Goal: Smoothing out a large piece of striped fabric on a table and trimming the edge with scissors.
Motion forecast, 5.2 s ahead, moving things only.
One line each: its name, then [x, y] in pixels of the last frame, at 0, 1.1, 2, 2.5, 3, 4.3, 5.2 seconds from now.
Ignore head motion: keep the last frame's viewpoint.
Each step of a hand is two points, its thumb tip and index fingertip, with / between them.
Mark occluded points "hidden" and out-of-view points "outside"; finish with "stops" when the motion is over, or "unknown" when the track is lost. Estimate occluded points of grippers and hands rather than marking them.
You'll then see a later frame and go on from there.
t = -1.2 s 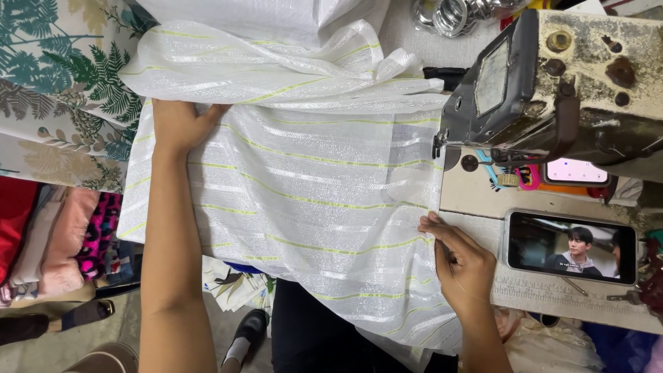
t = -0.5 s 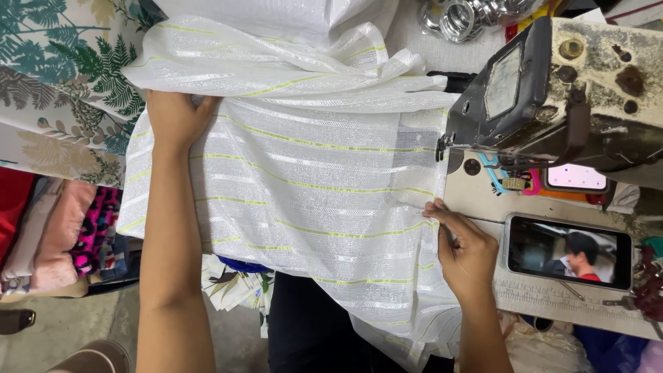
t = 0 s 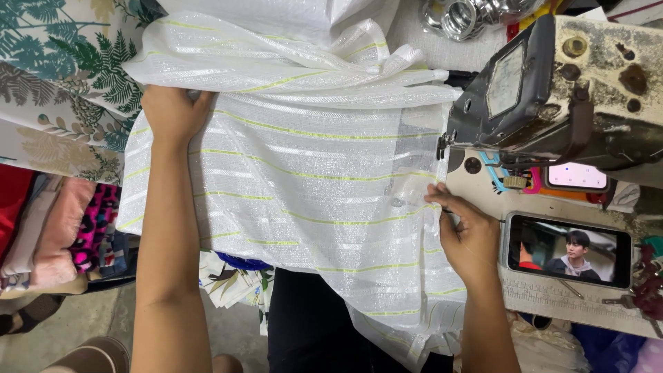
white sheer fabric with lime stripes: [306, 176] [317, 180] [341, 219] [336, 216] [379, 240] [406, 252] [401, 251]
left hand: [207, 88]/[193, 93] [235, 98]/[202, 64] [235, 119]/[226, 99] outside outside outside outside
right hand: [443, 210]/[426, 203] [455, 290]/[444, 268] outside outside outside outside outside

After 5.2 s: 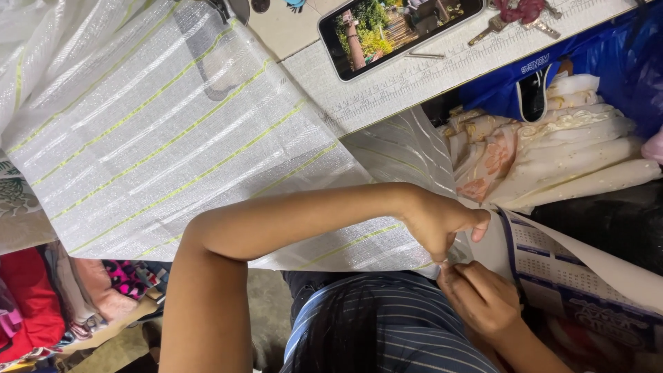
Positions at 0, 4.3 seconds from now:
white sheer fabric with lime stripes: [186, 145] [145, 162]
left hand: [442, 267]/[470, 243] [329, 243]/[338, 232]

